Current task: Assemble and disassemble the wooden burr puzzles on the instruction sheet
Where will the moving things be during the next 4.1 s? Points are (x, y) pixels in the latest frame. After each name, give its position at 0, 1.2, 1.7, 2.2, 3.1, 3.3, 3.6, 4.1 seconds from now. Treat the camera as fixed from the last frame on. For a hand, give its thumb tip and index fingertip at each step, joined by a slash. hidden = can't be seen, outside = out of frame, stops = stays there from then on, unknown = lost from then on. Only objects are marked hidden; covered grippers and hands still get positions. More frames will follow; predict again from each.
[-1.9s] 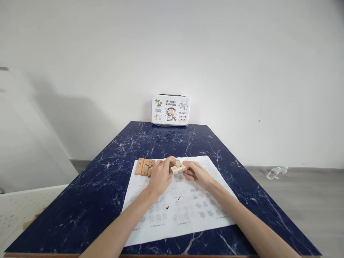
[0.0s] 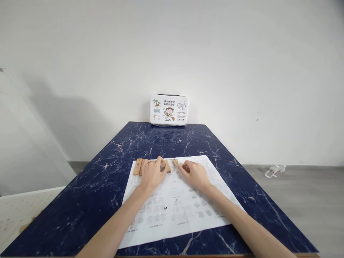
pale notched wooden bar: (167, 167) hidden (160, 167) stops
pale notched wooden bar: (176, 164) hidden (165, 166) stops
left hand: (165, 164)/(163, 166) (167, 169)/(173, 163) (176, 178)/(181, 179) (176, 178)/(183, 179) (150, 165)/(150, 156) (150, 173)/(150, 161) (149, 174)/(150, 161) (151, 177)/(149, 161)
right hand: (179, 166)/(187, 172) (179, 173)/(174, 172) (182, 177)/(180, 178) (183, 178)/(179, 177) (179, 174)/(174, 173) stops

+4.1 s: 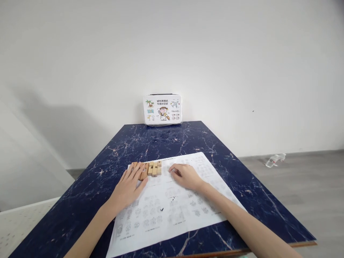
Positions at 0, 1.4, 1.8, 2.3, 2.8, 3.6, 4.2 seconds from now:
brown wooden plank with closed slot: (134, 168) (133, 198) (137, 204) (139, 203) (149, 198) (151, 194) (156, 198)
brown notched wooden plank: (140, 168) (142, 199) (144, 202) (164, 208) stops
brown notched wooden plank: (145, 171) (154, 209) (155, 212) (167, 214) (176, 213) (169, 206) (167, 208)
left hand: (146, 180)/(144, 164) (144, 223)/(152, 199) (139, 214)/(138, 192) (143, 208)/(139, 201) (150, 201)/(151, 204) (152, 199)/(155, 191) (158, 208)/(160, 187)
right hand: (175, 173)/(170, 173) (175, 174)/(170, 173) (162, 203)/(159, 195) (173, 220)/(171, 215) (181, 215)/(181, 220) (175, 209)/(172, 216) (171, 212)/(171, 222)

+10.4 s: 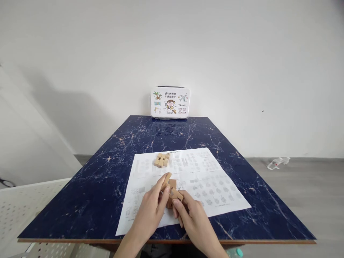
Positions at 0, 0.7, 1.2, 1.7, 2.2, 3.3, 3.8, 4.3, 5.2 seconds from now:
brown wooden plank with closed slot: (165, 183) (168, 184) (163, 182) (156, 181) (157, 181) (165, 202) (163, 203) (164, 202) (155, 214)
brown notched wooden plank: (171, 192) (171, 192) (171, 192) (171, 195) (180, 191) (175, 192) (174, 197) (165, 206) (151, 213)
brown notched wooden plank: (176, 196) (175, 195) (170, 193) (161, 190) (162, 191) (164, 215) (164, 218) (161, 220) (154, 221)
left hand: (169, 189)/(171, 174) (169, 190)/(173, 175) (164, 186)/(166, 172) (154, 182)/(156, 173) (154, 181)/(159, 173) (164, 190)/(170, 187) (165, 189)/(172, 197) (164, 194)/(162, 205) (157, 191)/(161, 201)
right hand: (174, 199)/(174, 209) (172, 200)/(172, 209) (173, 200)/(169, 203) (169, 206)/(173, 182) (183, 194)/(179, 189) (179, 190)/(172, 189) (179, 193)/(172, 199) (174, 197)/(169, 197) (165, 205)/(162, 212)

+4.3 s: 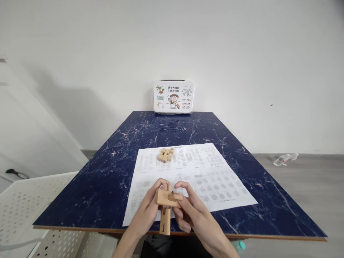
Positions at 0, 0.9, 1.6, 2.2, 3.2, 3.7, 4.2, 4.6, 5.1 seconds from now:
brown wooden plank with closed slot: (168, 195) (159, 207) (196, 183) (211, 147) stops
brown notched wooden plank: (170, 199) (156, 206) (192, 184) (210, 147) stops
brown notched wooden plank: (166, 213) (159, 214) (194, 187) (211, 148) stops
pale notched wooden bar: (170, 154) (170, 154) (170, 154) (170, 154) (171, 154) (177, 150) (175, 151) (173, 153) (172, 155)
left hand: (168, 188)/(166, 199) (161, 184)/(165, 194) (157, 175)/(160, 176) (162, 176)/(163, 180) (167, 162)/(165, 145) (165, 160)/(161, 142) (165, 151)/(165, 144) (165, 151)/(167, 145) (167, 153)/(169, 150)
right hand: (178, 191)/(173, 190) (169, 198)/(166, 204) (206, 183)/(203, 192) (215, 146)/(217, 148) (170, 161)/(169, 149) (176, 156)/(177, 144) (176, 158)/(173, 143) (175, 160)/(170, 143) (174, 161)/(170, 144)

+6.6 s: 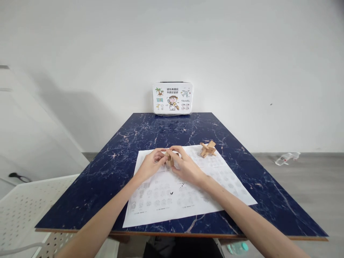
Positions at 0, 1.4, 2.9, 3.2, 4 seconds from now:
pale notched wooden bar: (167, 154) hidden (161, 149) (160, 149) (165, 156)
pale notched wooden bar: (168, 162) (162, 159) (174, 150) (168, 149) (170, 157)
pale notched wooden bar: (171, 159) hidden (162, 154) (163, 152) (168, 160)
right hand: (175, 165)/(164, 150) (166, 169)/(163, 157) (175, 151)/(170, 150) (176, 149)/(173, 154) (171, 162)/(167, 165)

